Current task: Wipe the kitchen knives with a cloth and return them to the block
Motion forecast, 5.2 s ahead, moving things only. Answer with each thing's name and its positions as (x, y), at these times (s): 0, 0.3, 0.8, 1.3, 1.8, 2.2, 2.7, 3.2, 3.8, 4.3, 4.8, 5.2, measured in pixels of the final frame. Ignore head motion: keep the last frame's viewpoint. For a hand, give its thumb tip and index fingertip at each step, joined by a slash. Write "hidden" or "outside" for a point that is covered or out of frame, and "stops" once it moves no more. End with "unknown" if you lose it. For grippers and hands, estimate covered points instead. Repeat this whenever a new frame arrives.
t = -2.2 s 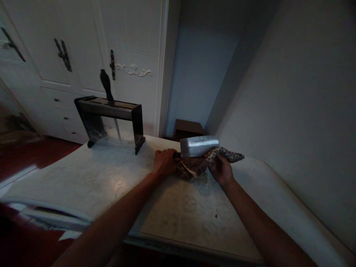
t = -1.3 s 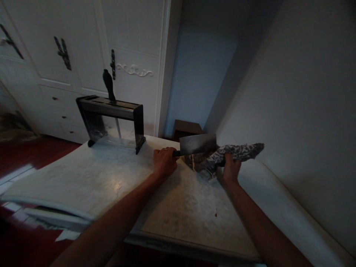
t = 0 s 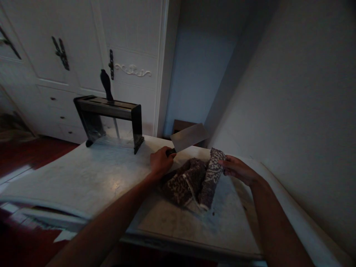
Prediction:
steel cleaver with black handle: (184, 139) (187, 142) (191, 145) (207, 152) (205, 151) (200, 152) (195, 149) (192, 146) (197, 151) (193, 146) (196, 146) (185, 138)
brown patterned cloth: (197, 180) (198, 184) (202, 183) (202, 190) (201, 190) (203, 184) (208, 183) (208, 183) (208, 183) (204, 188) stops
left hand: (174, 154)/(172, 151) (175, 155)/(173, 152) (179, 158)/(176, 155) (188, 165)/(187, 161) (187, 164)/(186, 161) (185, 163)/(183, 159) (181, 160)/(180, 156) (178, 158)/(177, 154) (181, 161)/(180, 157) (179, 158)/(177, 154) (181, 159)/(179, 155) (176, 154)/(174, 152)
right hand: (219, 162)/(219, 161) (220, 152)/(216, 158) (220, 150)/(222, 151) (203, 160)/(199, 148) (199, 161)/(190, 153) (212, 158)/(207, 145) (217, 156)/(217, 146) (225, 156)/(225, 154) (223, 152)/(222, 148) (216, 154)/(214, 152) (218, 152)/(213, 151) (222, 151)/(222, 149)

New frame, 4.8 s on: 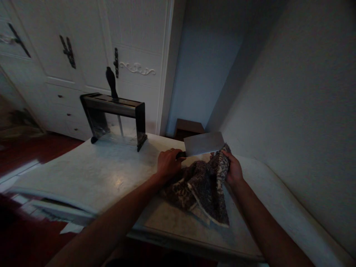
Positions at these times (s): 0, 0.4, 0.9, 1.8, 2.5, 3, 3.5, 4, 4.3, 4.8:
steel cleaver with black handle: (199, 145) (188, 137) (195, 142) (202, 143) (196, 136) (196, 140) (203, 144) (192, 142) (185, 144) (195, 142)
left hand: (184, 158)/(182, 153) (179, 153)/(176, 151) (187, 161)/(184, 156) (189, 162)/(188, 157) (184, 146)/(188, 156) (182, 149)/(189, 159) (187, 151)/(193, 165) (181, 150)/(186, 158) (176, 149)/(181, 156) (181, 147)/(187, 161)
right hand: (221, 151)/(216, 151) (226, 151)/(225, 149) (205, 160)/(202, 152) (199, 165)/(193, 158) (204, 160)/(203, 154) (201, 162)/(202, 159) (199, 160)/(200, 159) (203, 158)/(206, 157) (207, 156)/(213, 153) (207, 158)/(206, 151)

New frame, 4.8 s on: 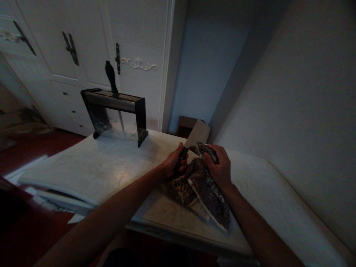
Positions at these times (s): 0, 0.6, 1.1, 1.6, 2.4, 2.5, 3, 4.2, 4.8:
steel cleaver with black handle: (195, 138) (206, 144) (203, 143) (212, 148) (208, 152) (207, 151) (205, 148) (200, 143) (199, 142)
left hand: (181, 143)/(186, 157) (190, 147)/(187, 167) (191, 146)/(190, 163) (197, 153)/(189, 168) (199, 157)/(187, 169) (199, 156)/(187, 169) (198, 155)/(189, 167) (192, 150)/(188, 160) (193, 150)/(188, 160)
right hand: (207, 154)/(206, 147) (201, 160)/(196, 154) (213, 152)/(216, 146) (204, 158)/(201, 151) (225, 151)/(227, 147) (226, 151)/(228, 148) (220, 150)/(223, 148) (203, 161)/(200, 156) (203, 160)/(200, 156)

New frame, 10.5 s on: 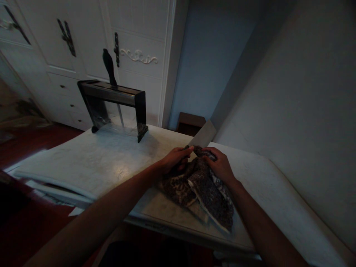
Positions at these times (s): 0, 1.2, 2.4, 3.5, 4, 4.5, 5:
steel cleaver with black handle: (200, 139) (200, 139) (209, 141) (205, 142) stops
right hand: (204, 156)/(201, 151) (204, 156)/(201, 151) (211, 149)/(211, 144) (215, 147)/(216, 146) stops

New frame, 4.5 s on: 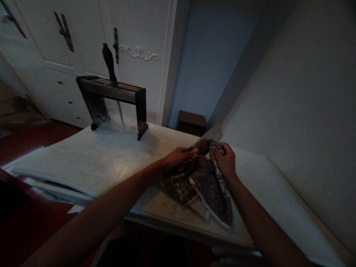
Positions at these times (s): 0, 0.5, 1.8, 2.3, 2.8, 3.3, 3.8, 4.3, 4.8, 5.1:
steel cleaver with black handle: (206, 141) (205, 141) (205, 140) (205, 140) (205, 141) (211, 142) (211, 145) (209, 144) (204, 139) (199, 136)
left hand: (200, 150)/(190, 160) (200, 150)/(190, 160) (200, 150)/(189, 160) (200, 151)/(190, 159) (200, 152)/(189, 159) (202, 160)/(193, 163) (202, 162)/(195, 165) (201, 159)/(191, 163) (196, 151)/(186, 157) (193, 147)/(185, 153)
right hand: (214, 146)/(215, 144) (213, 147)/(214, 145) (213, 146)/(214, 145) (213, 146)/(214, 144) (206, 151)/(205, 147) (205, 151)/(203, 146) (220, 145)/(219, 140) (225, 145)/(226, 143) (214, 145)/(214, 144) (208, 148)/(207, 146)

